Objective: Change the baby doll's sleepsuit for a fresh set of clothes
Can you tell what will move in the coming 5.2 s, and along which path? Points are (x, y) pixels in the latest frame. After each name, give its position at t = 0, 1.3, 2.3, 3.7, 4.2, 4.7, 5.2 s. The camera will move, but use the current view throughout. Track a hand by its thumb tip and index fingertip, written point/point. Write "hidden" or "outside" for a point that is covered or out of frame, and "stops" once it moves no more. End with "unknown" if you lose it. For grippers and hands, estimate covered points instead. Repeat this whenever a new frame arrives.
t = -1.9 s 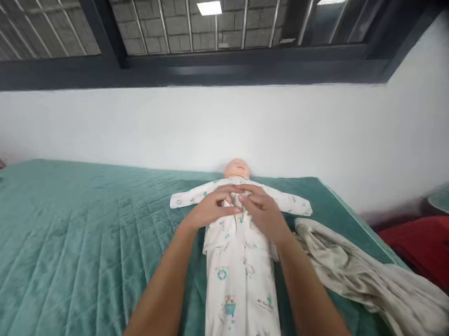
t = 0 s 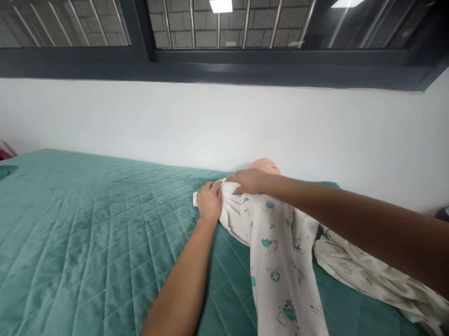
baby doll: (270, 215) (275, 216) (266, 208) (246, 206) (259, 206) stops
white baby top with teal print: (233, 210) (232, 216) (305, 223) (293, 215) (310, 214) stops
white baby pants with teal print: (282, 266) (282, 266) (282, 266) (282, 266) (282, 266) (282, 266) (272, 253)
left hand: (218, 190)/(222, 182) (215, 195)/(218, 187) (302, 199)/(298, 195) (281, 187)/(282, 183) (233, 186)/(235, 185) (244, 183)/(242, 181) (270, 191)/(257, 178)
right hand: (235, 191)/(230, 185) (260, 185)/(251, 181) (299, 197)/(295, 186) (315, 191)/(316, 190) (286, 199)/(282, 187) (283, 199)/(279, 187) (266, 217)/(270, 186)

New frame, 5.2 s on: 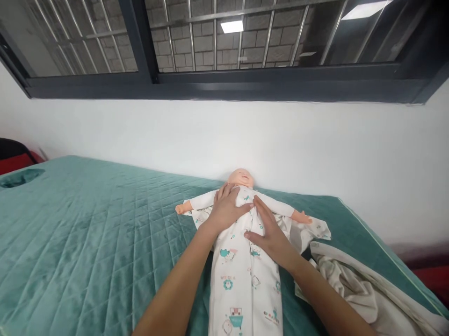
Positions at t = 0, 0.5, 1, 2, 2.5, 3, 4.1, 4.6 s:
white baby pants with teal print: (246, 271) (245, 289) (245, 301) (247, 306) (245, 302) (246, 293) (246, 321) outside
left hand: (252, 205)/(244, 190) (247, 222)/(250, 224) (231, 226)/(225, 233) (227, 246)/(223, 247) (233, 241)/(227, 244) (235, 268)/(226, 276) outside unknown
right hand: (246, 232)/(254, 199) (247, 230)/(249, 217) (257, 236)/(268, 239) (259, 253)/(267, 257) (267, 259)/(268, 254) (270, 257)/(276, 262) outside outside

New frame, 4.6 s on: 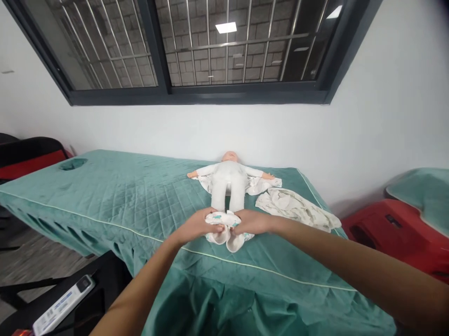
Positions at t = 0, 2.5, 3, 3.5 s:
baby doll: (229, 180) (183, 172) (175, 173) (165, 174)
white baby top with teal print: (255, 185) (255, 185) (255, 185) (238, 200)
white baby pants with teal print: (226, 227) (195, 218) (195, 218) (199, 208)
left hand: (224, 228)/(224, 219) (169, 166)/(175, 171) unknown
right hand: (235, 235)/(230, 231) (191, 154)/(200, 156) (208, 166)/(215, 172) (204, 203)/(211, 202)

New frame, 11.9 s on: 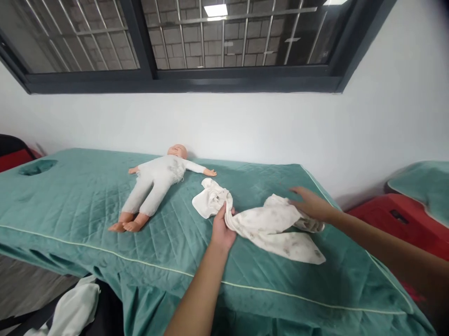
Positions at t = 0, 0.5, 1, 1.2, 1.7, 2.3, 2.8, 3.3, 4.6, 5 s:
cream baby top with faint print: (249, 222) (247, 228) (248, 225) (246, 219) (246, 228) (260, 217) (278, 207) (255, 242) (242, 204) (243, 201)
cream baby pants with faint print: (305, 217) (316, 199) (335, 218) stops
left hand: (229, 203)/(231, 205) (235, 207)/(236, 207) (244, 210)/(245, 207) (255, 227)/(256, 219) (233, 200)/(239, 189) (257, 159)/(244, 164) (194, 160)/(203, 156) (212, 200)/(213, 199) (233, 186)/(232, 179) (235, 182)/(233, 177)
right hand: (288, 201)/(286, 191) (319, 209)/(317, 207) unknown

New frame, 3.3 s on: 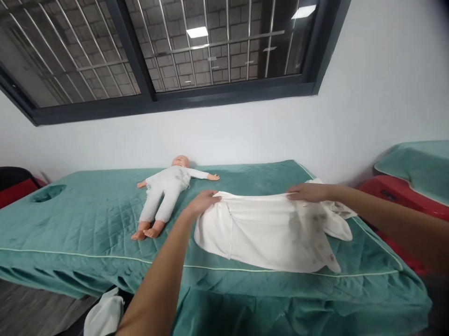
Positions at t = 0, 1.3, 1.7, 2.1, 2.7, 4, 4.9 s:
cream baby top with faint print: (263, 229) (247, 201) (247, 199) (247, 194) (246, 193) (250, 197) (251, 200)
left hand: (221, 198)/(221, 197) (236, 186)/(235, 180) (237, 182)/(235, 179) (242, 194)/(237, 189) (221, 212)/(229, 209) (226, 199)/(227, 201) (207, 185)/(202, 179)

